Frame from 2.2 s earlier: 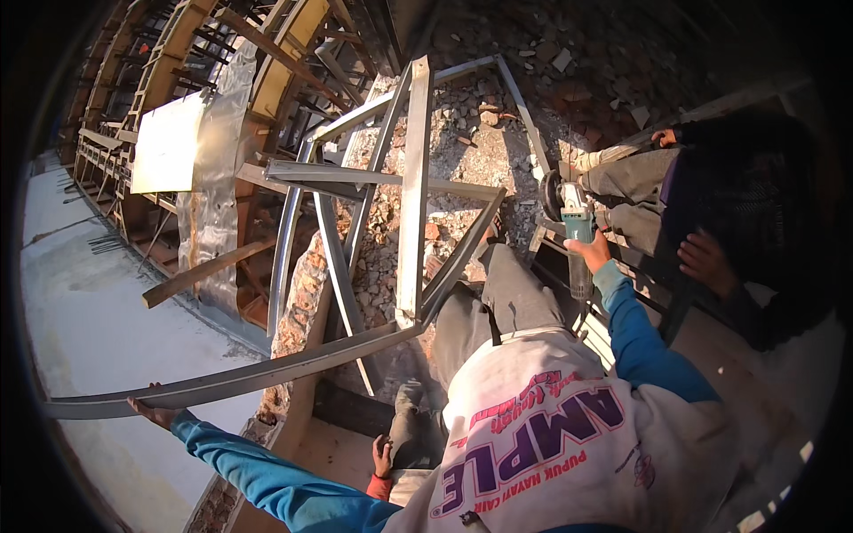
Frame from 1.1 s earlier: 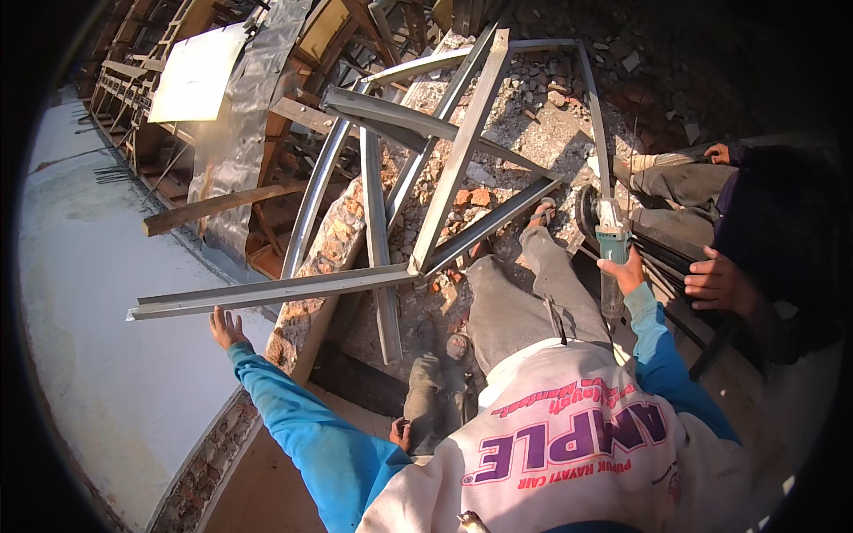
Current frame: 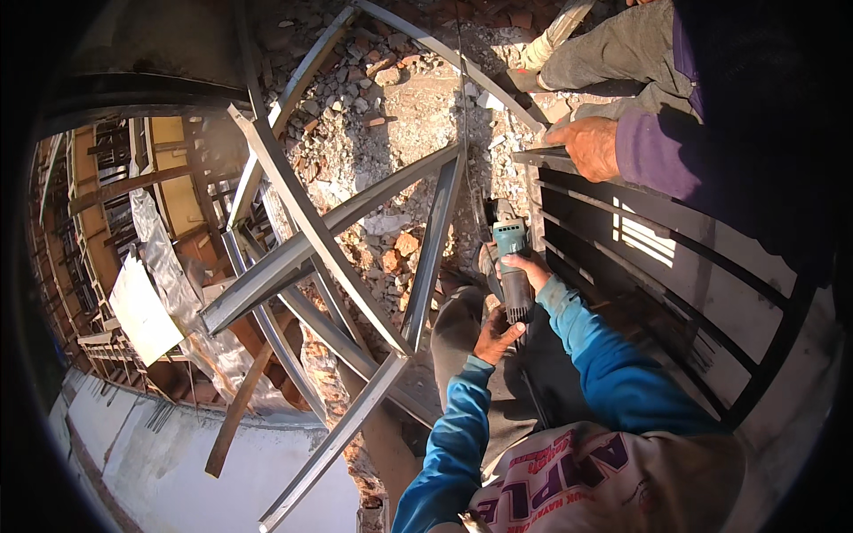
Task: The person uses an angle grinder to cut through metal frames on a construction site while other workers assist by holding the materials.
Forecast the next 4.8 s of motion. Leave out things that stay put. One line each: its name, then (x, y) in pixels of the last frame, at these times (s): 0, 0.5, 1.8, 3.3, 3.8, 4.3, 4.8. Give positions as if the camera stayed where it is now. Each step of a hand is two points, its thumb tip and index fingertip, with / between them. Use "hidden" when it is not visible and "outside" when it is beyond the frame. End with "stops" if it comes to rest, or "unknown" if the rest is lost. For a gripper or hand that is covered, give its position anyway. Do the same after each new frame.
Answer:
teal angle grinder: (512, 260) (519, 235) (539, 196) (506, 190) (481, 190) (459, 186) (463, 181)
welded silver metal frame: (435, 240) (435, 240) (435, 191) (451, 218) (451, 218) (451, 218) (440, 213)
left hand: (523, 326)/(515, 305) (370, 229)/(357, 198) (352, 209)/(345, 199) (512, 245)/(501, 215) (497, 236)/(479, 213) (485, 225)/(465, 206) (367, 211)/(350, 189)
right hand: (506, 259)/(496, 253) (519, 232)/(509, 228) (540, 203)/(527, 192) (528, 191)/(509, 182) (475, 192)/(484, 180) (453, 205)/(478, 185) (457, 199)/(481, 179)

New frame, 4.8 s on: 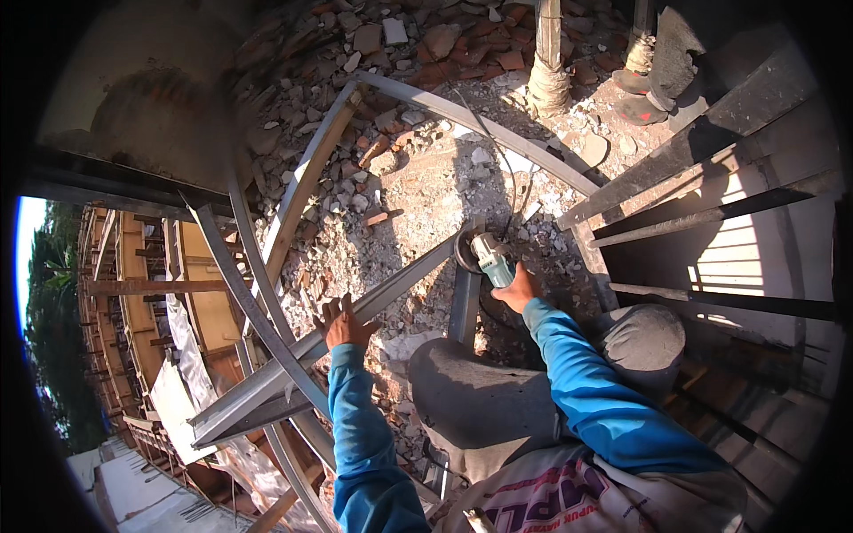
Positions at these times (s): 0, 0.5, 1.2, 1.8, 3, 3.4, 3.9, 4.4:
left hand: (373, 325)/(347, 299) (362, 323)/(355, 316) stops

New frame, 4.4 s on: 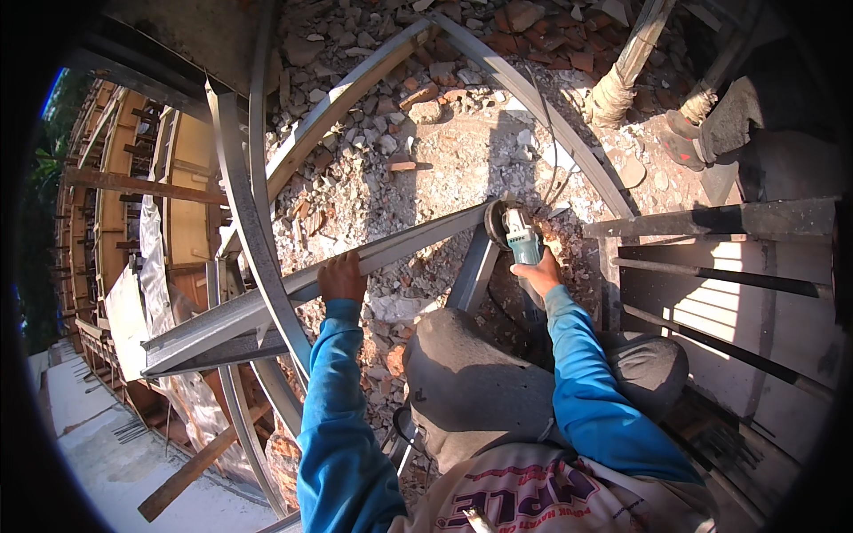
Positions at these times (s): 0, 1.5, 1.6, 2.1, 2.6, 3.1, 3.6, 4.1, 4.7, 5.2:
teal angle grinder: (525, 247) (525, 245) (525, 246) (526, 244) (527, 244) (526, 243) (526, 244) (548, 243) (559, 239) (567, 238)
left hand: (356, 269)/(354, 263) (355, 269)/(354, 261) (355, 269)/(354, 261) (355, 269)/(353, 262) (356, 268)/(354, 260) (354, 269)/(353, 261) (357, 269)/(354, 259) (351, 271)/(351, 263) (354, 263)/(357, 248) (386, 282)/(380, 258)
right hand: (514, 268)/(534, 250) (514, 267)/(534, 250) (513, 266)/(533, 249) (514, 265)/(530, 246) (515, 264)/(532, 246) (514, 265)/(532, 248) (513, 264)/(530, 246) (535, 258)/(550, 244) (543, 249)/(555, 236) (550, 247)/(565, 233)

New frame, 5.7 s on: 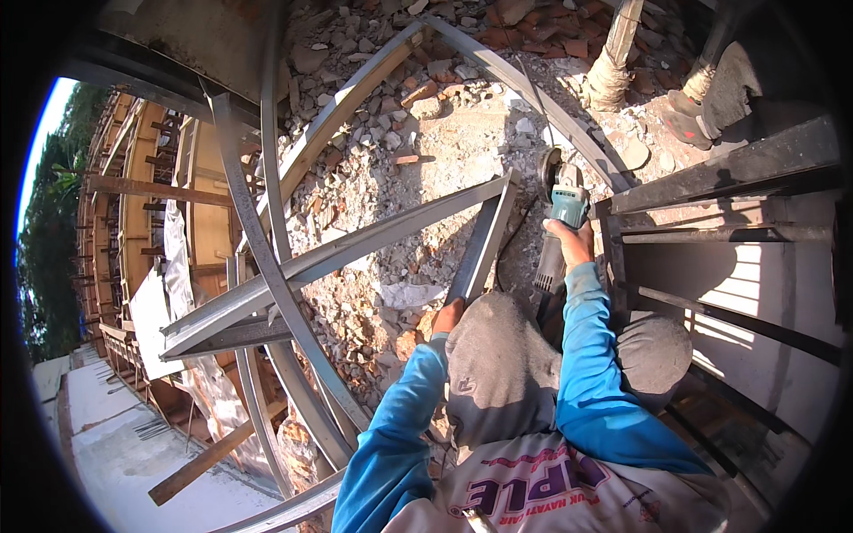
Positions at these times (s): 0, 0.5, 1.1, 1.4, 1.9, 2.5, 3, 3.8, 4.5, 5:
teal angle grinder: (565, 216) (562, 215) (557, 162) (592, 188) (591, 242) hidden hidden hidden hidden hidden
welded silver metal frame: (477, 260) (459, 242) (199, 287) (133, 354) (92, 431) (124, 426) (125, 411) (139, 417) (141, 415) (143, 396)
left hand: (465, 309)/(462, 304) (454, 336)/(438, 323) (228, 445)/(226, 424) (155, 493)/(179, 467) unknown
right hand: (550, 222)/(568, 208) (549, 227)/(563, 220) (561, 181)/(534, 180) (600, 217)/(574, 197) (554, 274)/(523, 292) unknown

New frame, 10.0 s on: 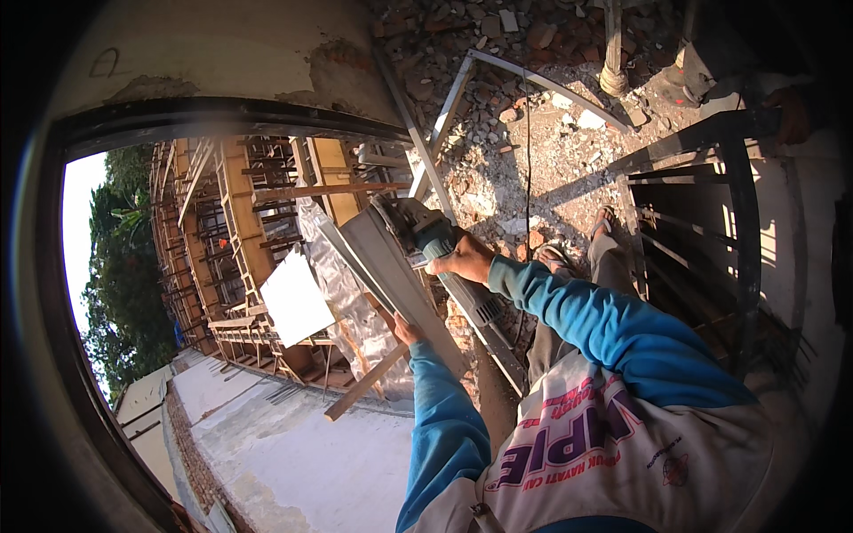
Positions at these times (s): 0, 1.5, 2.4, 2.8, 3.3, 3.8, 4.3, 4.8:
teal angle grinder: (436, 244) (438, 247) (453, 247) (438, 256) (430, 258) (435, 251) (434, 254) (441, 248)
left hand: (410, 312)/(398, 309) (414, 313)/(395, 311) (402, 317)/(395, 312) (398, 319)/(396, 315) (397, 325)/(393, 321) (404, 317)/(400, 309) (399, 320)/(396, 312) (401, 310)/(401, 302)
right hand: (434, 270)/(438, 264) (434, 273)/(438, 267) (443, 268)/(445, 249) (436, 279)/(432, 259) (423, 281)/(421, 260) (429, 274)/(427, 250) (427, 276)/(428, 256) (433, 268)/(435, 252)

